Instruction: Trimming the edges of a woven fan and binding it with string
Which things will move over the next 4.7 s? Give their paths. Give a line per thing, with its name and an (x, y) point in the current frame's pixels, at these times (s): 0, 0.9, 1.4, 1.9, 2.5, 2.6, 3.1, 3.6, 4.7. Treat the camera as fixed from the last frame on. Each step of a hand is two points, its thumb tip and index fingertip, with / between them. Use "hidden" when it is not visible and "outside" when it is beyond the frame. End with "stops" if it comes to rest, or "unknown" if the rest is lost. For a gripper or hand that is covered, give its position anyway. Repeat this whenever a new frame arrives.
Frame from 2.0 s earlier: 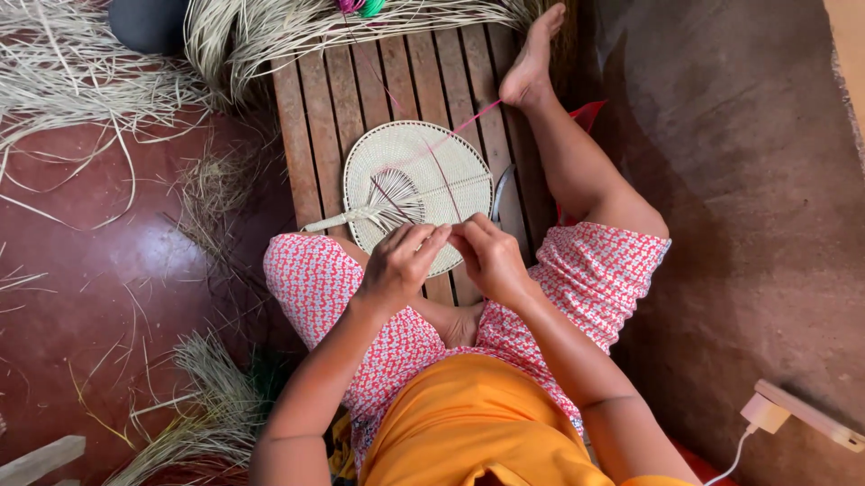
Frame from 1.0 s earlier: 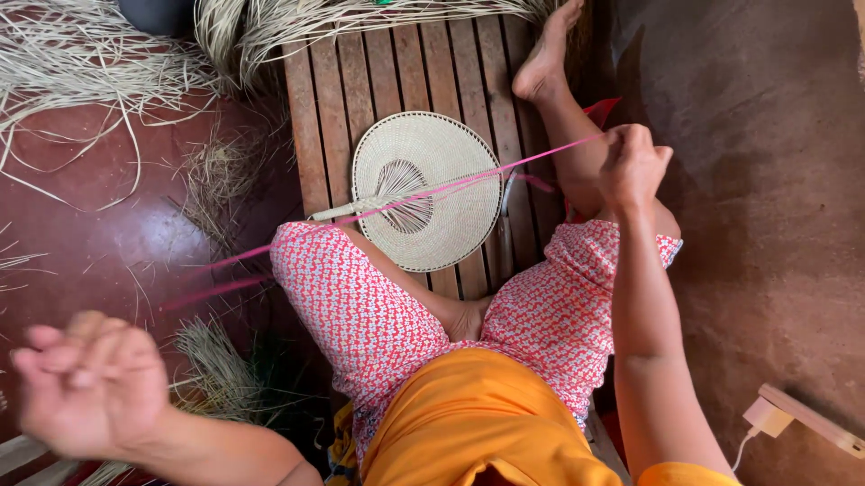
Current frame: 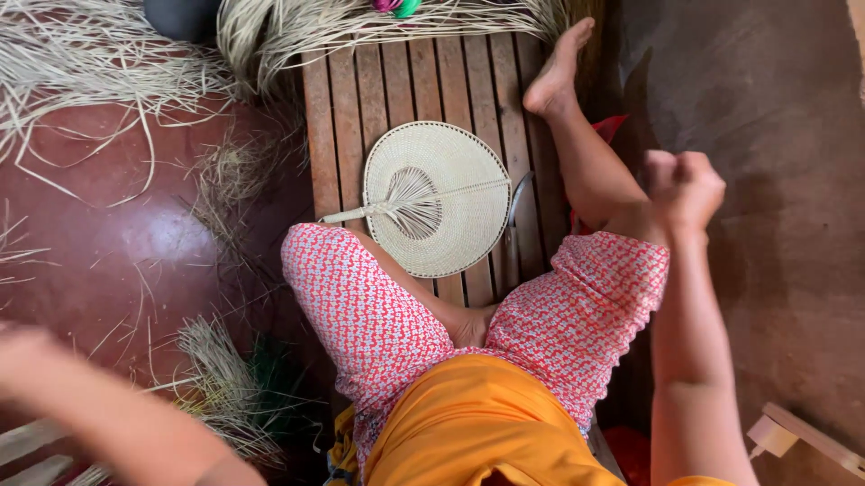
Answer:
pink fiber strip: (414, 231) (449, 208) (401, 201) (518, 195) (499, 224) (525, 211) (513, 211) (507, 215) (504, 218)
left hand: outside/(8, 265) (385, 205)/(402, 205) (93, 279)/(112, 274) (117, 281)/(61, 296) (482, 241)/(478, 230) (486, 241)/(482, 235) (498, 238)/(497, 237) (501, 231)/(496, 231) (492, 224)/(486, 225)
right hand: (670, 171)/(674, 177) (471, 188)/(467, 190) (606, 157)/(604, 154) (626, 169)/(629, 176) (637, 170)/(638, 179) (644, 163)/(644, 174) (508, 222)/(503, 219) (505, 223)/(496, 226) (504, 239)/(497, 245)

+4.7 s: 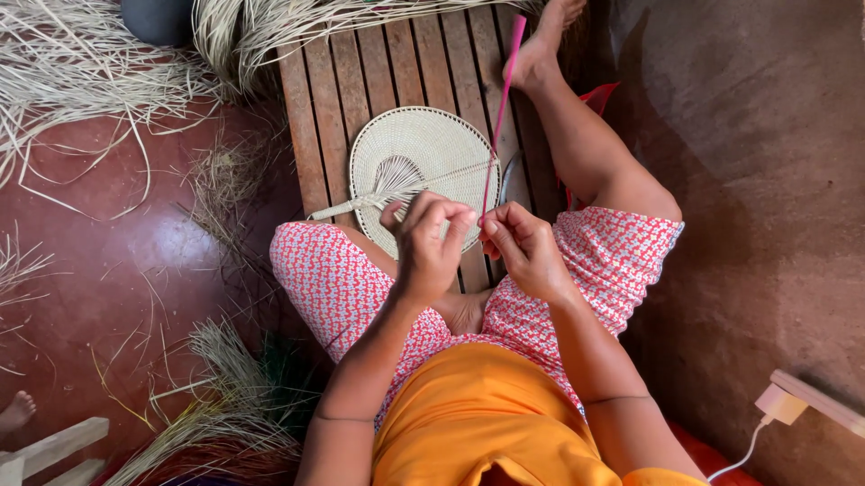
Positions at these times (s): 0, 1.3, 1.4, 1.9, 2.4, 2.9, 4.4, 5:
pink fiber strip: (485, 203) (513, 224) (510, 221) (493, 185) (486, 174) (454, 183) (543, 163) (587, 162)
left hand: (472, 209)/(466, 211) (474, 263)/(471, 264) (462, 260)/(462, 262) (483, 209)/(480, 203) (482, 199)/(473, 182) (466, 115)/(456, 128) (461, 234)/(464, 241) (430, 224)/(433, 228)
right hand: (488, 224)/(482, 230) (599, 128)/(599, 127) (653, 120)/(656, 113) (492, 197)/(483, 186) (484, 202)/(482, 206) (441, 263)/(442, 271) (552, 148)/(546, 152) (607, 144)/(596, 148)

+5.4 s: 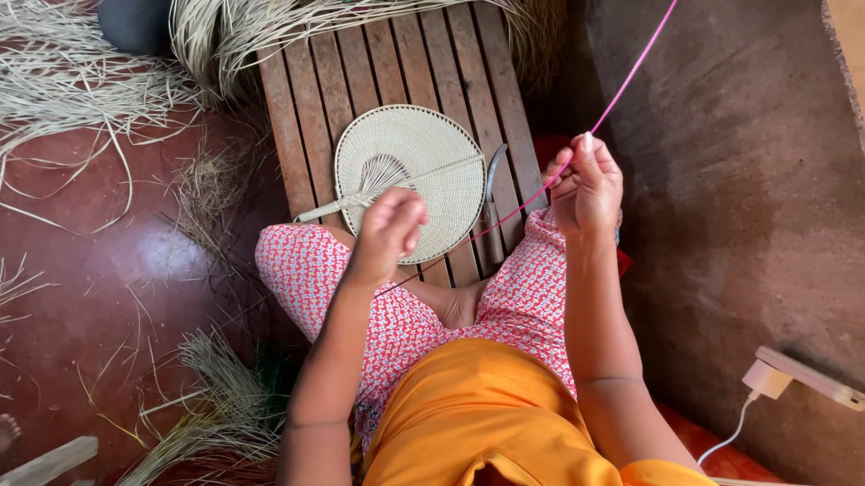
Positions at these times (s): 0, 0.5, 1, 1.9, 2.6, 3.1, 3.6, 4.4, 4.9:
pink fiber strip: (574, 155) (559, 146) (571, 149) (548, 159) (533, 162) (544, 163) (580, 148) (630, 137) (612, 152)
left hand: (419, 204)/(423, 203) (521, 190)/(521, 188) (519, 171)/(520, 175) (531, 181)/(531, 179) (509, 179)/(509, 186) (509, 182)/(512, 190) (496, 223)/(496, 227) (511, 214)/(509, 221) (460, 240)/(459, 246)
right hand: (586, 139)/(576, 143) (560, 146)/(552, 150) (540, 163)/(538, 168) (537, 172)/(534, 171) (520, 183)/(519, 182) (519, 182)/(519, 182) (596, 128)/(593, 129) (589, 153)/(585, 160) (651, 124)/(645, 133)

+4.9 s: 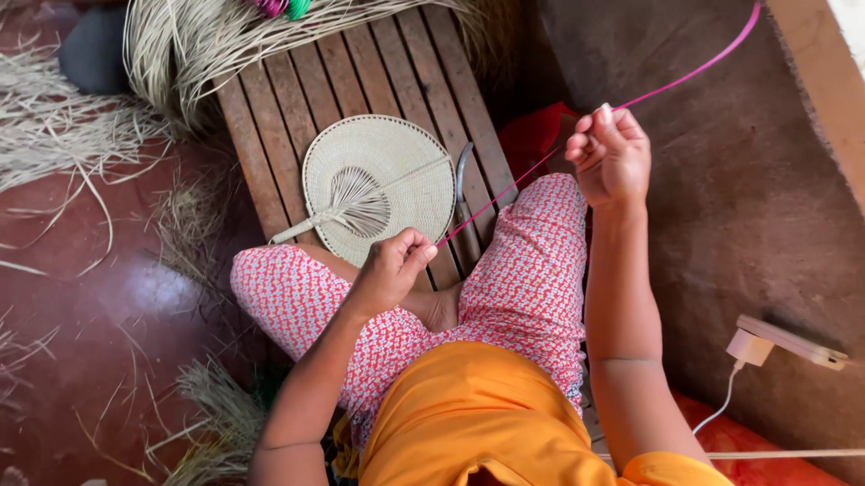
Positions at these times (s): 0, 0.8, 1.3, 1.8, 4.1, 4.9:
pink fiber strip: (568, 143) (700, 129) (556, 87) hidden (251, 215) (401, 189)
left hand: (429, 248)/(430, 253) (259, 191)/(263, 196) (547, 100)/(548, 108) (611, 85)/(575, 112) unknown
right hand: (604, 111)/(600, 120) (684, 149)/(680, 162) (597, 222)/(595, 219) (613, 211)/(605, 220) (533, 163)/(531, 156) (421, 185)/(423, 188)

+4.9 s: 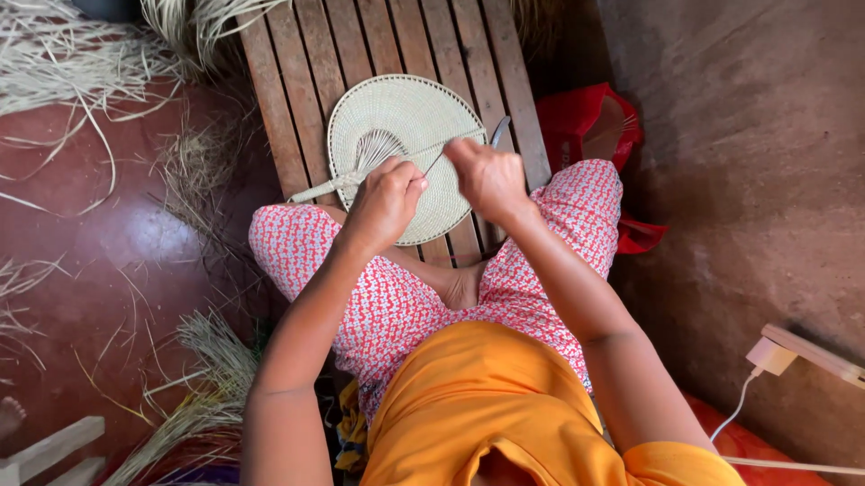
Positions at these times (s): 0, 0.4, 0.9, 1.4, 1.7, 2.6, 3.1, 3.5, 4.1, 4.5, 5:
woven straw fan: (406, 151) (406, 151) (406, 151) (406, 151) (406, 151) (406, 151) (403, 167) (405, 137) (409, 155) (408, 123) (407, 146)
curved knife with wooden handle: (500, 131) (500, 131) (500, 131) (489, 169) (491, 174) (492, 180) (490, 164) (502, 161) (554, 163) (555, 165) (538, 148)
pink fiber strip: (435, 161) (424, 181) (99, 246) (120, 303) (117, 288) (242, 283) (258, 210) hidden hidden hidden (275, 137)
left hand: (423, 185)/(420, 185) (304, 239)/(305, 246) outside (16, 314)/(38, 310) (90, 281)/(107, 279) (208, 194)/(179, 194) (322, 201)/(319, 195) (323, 178)/(310, 163) (312, 180)/(304, 167) (313, 166)/(305, 152) (315, 161)/(309, 148)
right hand: (457, 159)/(458, 162) (567, 126)/(571, 125) (578, 144)/(588, 150) (463, 202)/(483, 192) (474, 204)/(485, 206) (483, 228)/(508, 210) (483, 223)/(502, 211) (480, 211)/(501, 203) (504, 196)/(524, 188) (507, 194)/(527, 185) (512, 197)/(528, 187)

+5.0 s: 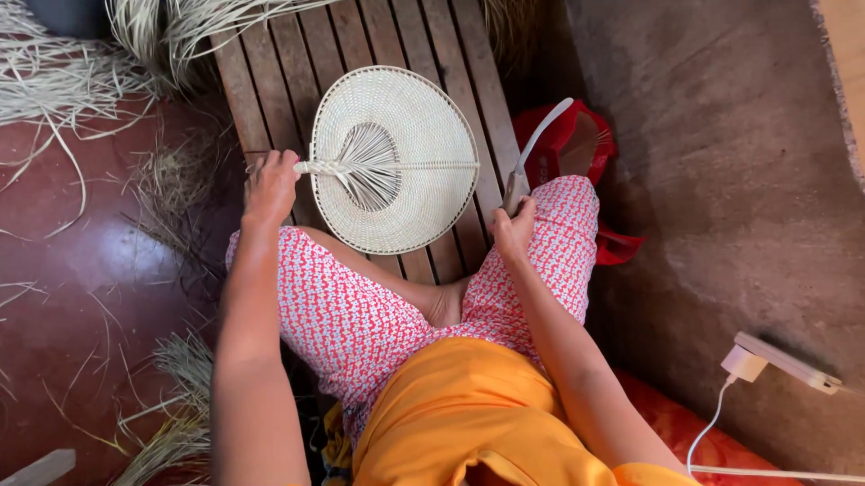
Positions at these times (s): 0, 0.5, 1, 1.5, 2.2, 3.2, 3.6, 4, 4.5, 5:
woven straw fan: (392, 161) (404, 168) (403, 174) (406, 176) (408, 179) (410, 180) (411, 179) (412, 179) (411, 179) (407, 185)
curved knife with wooden handle: (522, 162) (540, 147) (539, 149) (538, 152) (534, 154) (527, 153) (527, 153) (526, 153) (521, 149) (516, 143)
pink fiber strip: (257, 153) (260, 156) (263, 159) (266, 162) (270, 164) stops
left hand: (299, 176)/(292, 164) (305, 192)/(300, 180) (305, 195)/(301, 184) (308, 195)/(302, 184) (309, 197)/(304, 184) (312, 196)/(307, 183) (314, 197)/(308, 184) (313, 196)/(307, 184) (313, 195)/(308, 184) (320, 195)/(314, 184)
right hand: (498, 209)/(513, 198) (493, 186)/(513, 174) (494, 188)/(514, 184) (492, 189)/(516, 186) (489, 192)/(515, 188) (484, 194)/(513, 190) (484, 193)/(512, 191) (483, 193)/(512, 191) (481, 191)/(510, 187) (474, 192)/(508, 183)

